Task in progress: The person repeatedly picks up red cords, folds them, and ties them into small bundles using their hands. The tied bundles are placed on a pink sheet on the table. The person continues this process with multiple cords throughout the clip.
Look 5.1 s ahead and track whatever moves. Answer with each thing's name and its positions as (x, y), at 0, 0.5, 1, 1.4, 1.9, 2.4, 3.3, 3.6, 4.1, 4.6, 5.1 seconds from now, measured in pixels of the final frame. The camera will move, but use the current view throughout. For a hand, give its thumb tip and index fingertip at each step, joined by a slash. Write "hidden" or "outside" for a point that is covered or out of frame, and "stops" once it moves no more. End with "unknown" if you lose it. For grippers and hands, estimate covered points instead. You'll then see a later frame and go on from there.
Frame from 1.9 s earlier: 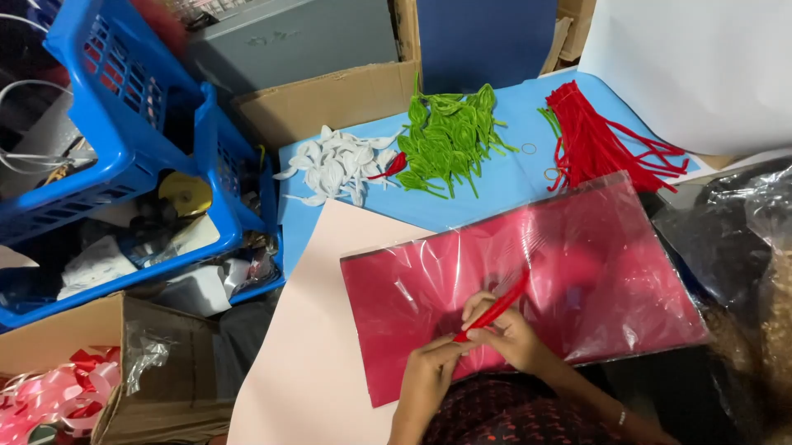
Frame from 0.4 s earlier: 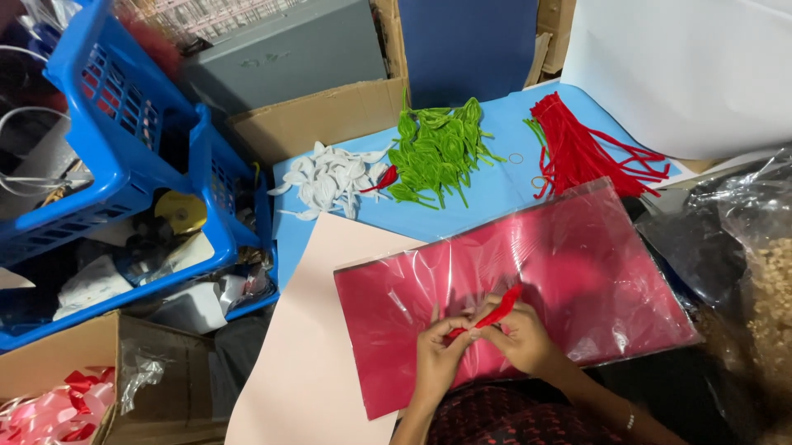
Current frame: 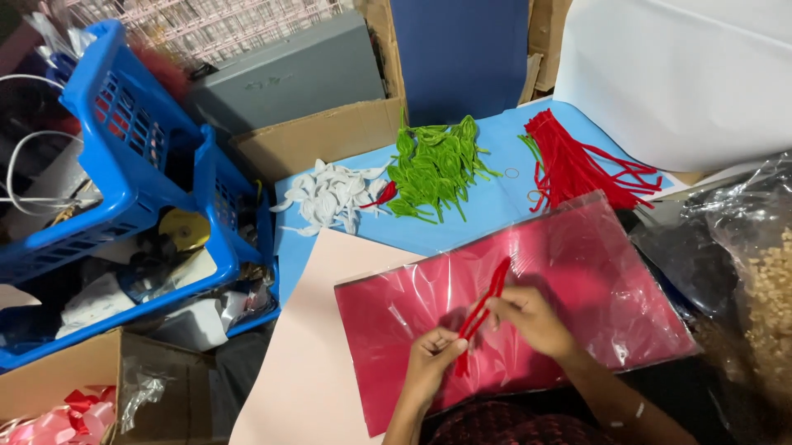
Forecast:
small bunch of red pipe cleaners: (478, 318) (465, 299) (468, 338) (487, 359) (501, 382) (478, 365) (494, 387) (469, 347) (471, 354) (461, 326) (472, 357)
left hand: (464, 343)/(462, 344) (457, 324)/(459, 331) (461, 367)/(461, 370) (479, 394)/(480, 391) (487, 429)/(498, 423) (478, 383)/(470, 379) (499, 414)/(487, 422) (469, 354)/(457, 344) (474, 360)/(468, 344) (460, 328)/(449, 331) (471, 375)/(461, 377)
right hand: (488, 301)/(490, 321) (483, 248)/(493, 255) (459, 360)/(466, 353) (475, 395)/(490, 379) (487, 419)/(500, 411) (477, 378)/(478, 374) (502, 402)/(496, 402) (474, 349)/(472, 338) (485, 338)/(485, 348) (464, 323)/(472, 325) (466, 370)/(462, 370)

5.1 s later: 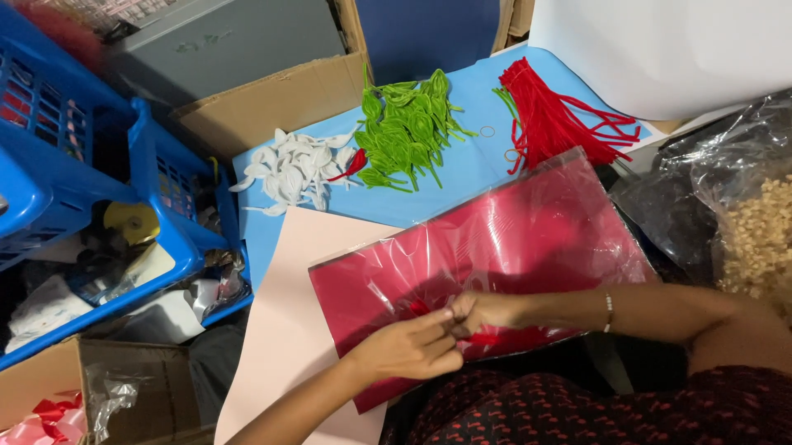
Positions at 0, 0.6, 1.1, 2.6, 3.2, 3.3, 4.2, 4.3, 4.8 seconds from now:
small bunch of red pipe cleaners: (455, 326) (433, 303) (428, 304) (422, 306) (418, 286) (424, 285) (428, 241) stops
left hand: (455, 348)/(446, 349) (435, 315)/(424, 281) (430, 315)/(422, 282) (407, 301)/(400, 280) (389, 264)/(374, 234) (389, 270)/(380, 246) (426, 266)/(418, 244) (434, 266)/(426, 249) (434, 258)/(428, 257)
right hand: (450, 337)/(446, 337) (441, 307)/(438, 297) (439, 307)/(435, 301) (436, 316)/(436, 315) (428, 306)/(435, 309) (436, 301)/(441, 306) (437, 257)/(444, 264) (439, 251)/(443, 264) (443, 250)/(440, 246)

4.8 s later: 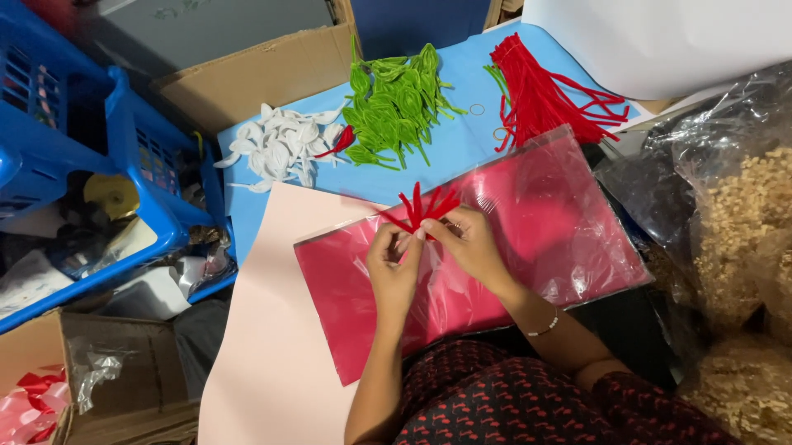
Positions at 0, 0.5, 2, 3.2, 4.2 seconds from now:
small bunch of red pipe cleaners: (418, 214) (412, 226) (414, 233) (422, 238) (406, 222)
left hand: (419, 234)/(413, 232) (416, 247)/(409, 244) (419, 247)/(413, 239) (420, 256)/(423, 242) (416, 244)/(418, 226)
right hand: (428, 225)/(425, 222) (427, 222)/(431, 210) (416, 227)/(412, 211) (424, 225)/(420, 209) (425, 213)/(424, 198)

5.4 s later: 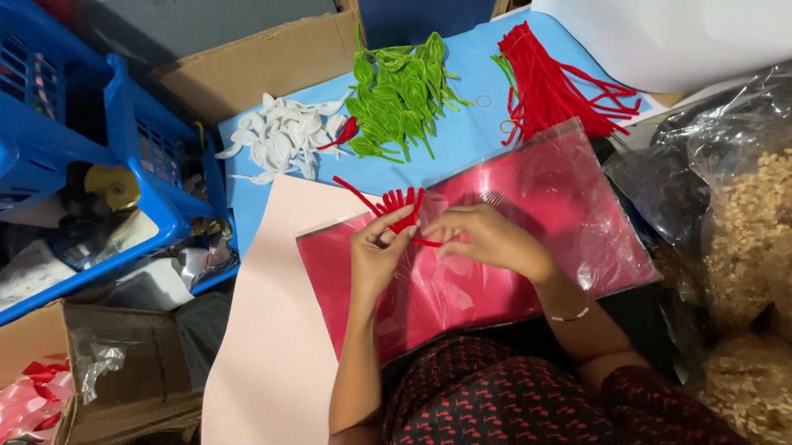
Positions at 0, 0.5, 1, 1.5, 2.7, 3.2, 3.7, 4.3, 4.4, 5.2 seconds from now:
small bunch of red pipe cleaners: (400, 215) (407, 225) (416, 223) (397, 190) (427, 206) (434, 225) (447, 245) (454, 258) (451, 256) (435, 212)
left hand: (411, 231)/(405, 208) (413, 248)/(414, 223) (431, 253)/(427, 222) (410, 200)/(395, 185) (443, 227)/(432, 208) (451, 251)/(450, 223) (454, 271)/(471, 254) (449, 295)/(478, 270) (440, 289)/(470, 267) (406, 229)/(405, 199)
right hand: (434, 254)/(428, 234) (436, 227)/(445, 215) (436, 211)/(446, 201) (434, 222)/(444, 208) (445, 200)/(450, 199) (450, 210)/(447, 201) (460, 240)/(435, 225) (466, 263)/(444, 249) (461, 260)/(444, 245) (454, 210)/(452, 199)

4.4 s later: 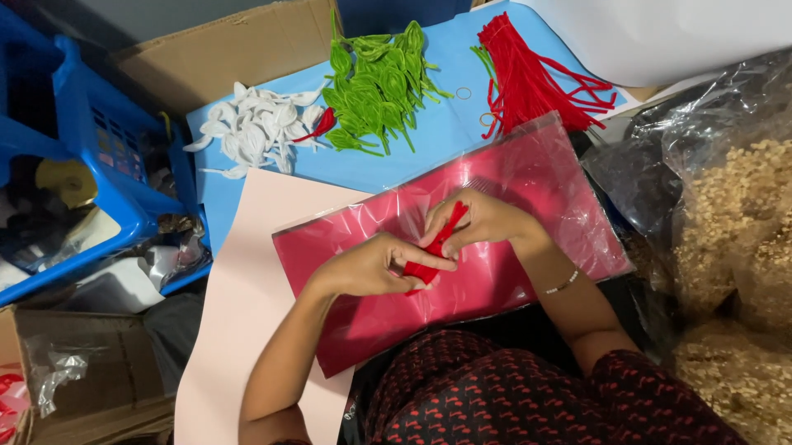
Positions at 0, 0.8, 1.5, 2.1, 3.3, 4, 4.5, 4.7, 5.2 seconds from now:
small bunch of red pipe cleaners: (432, 252) (415, 207) (421, 225) (422, 217) (403, 234) (394, 216) (399, 221) stops
left hand: (422, 286)/(451, 264) (386, 225)/(385, 194) (420, 234)/(416, 222) (428, 230)/(423, 211) (400, 243)/(392, 238) (393, 234)/(395, 217) (403, 239)/(405, 222) (400, 243)/(386, 230) (400, 216)/(392, 209)
right hand: (442, 256)/(425, 241) (435, 205)/(433, 194) (422, 235)/(420, 225) (425, 219)/(426, 213) (406, 236)/(404, 230) (418, 203)/(418, 190) (415, 222)/(409, 204) (412, 221)/(406, 207) (412, 211)/(408, 201)

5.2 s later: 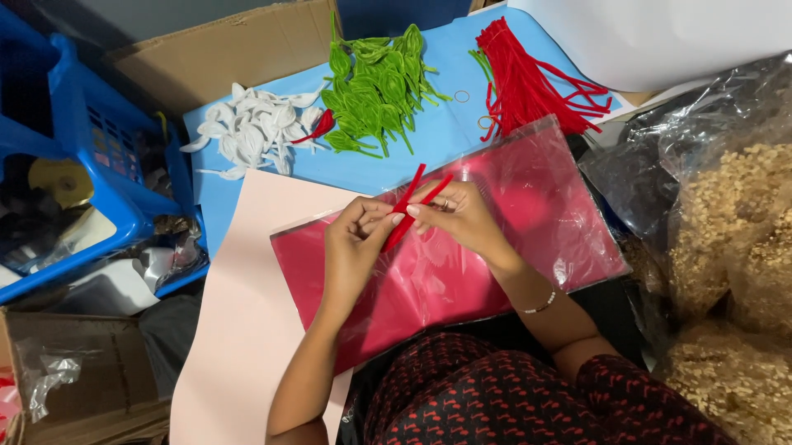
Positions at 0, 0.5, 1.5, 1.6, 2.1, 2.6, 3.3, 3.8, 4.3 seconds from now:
small bunch of red pipe cleaners: (402, 219) (403, 224) (404, 211) (400, 210) (407, 211) (405, 213) (414, 240) (402, 198) (405, 214)
left hand: (401, 215)/(392, 209) (401, 223)/(398, 219) (402, 213)/(405, 204) (412, 220)/(405, 203) (410, 215)/(407, 202) (405, 223)/(401, 212) (412, 245)/(416, 234) (403, 200)/(402, 184) (407, 217)/(409, 203)

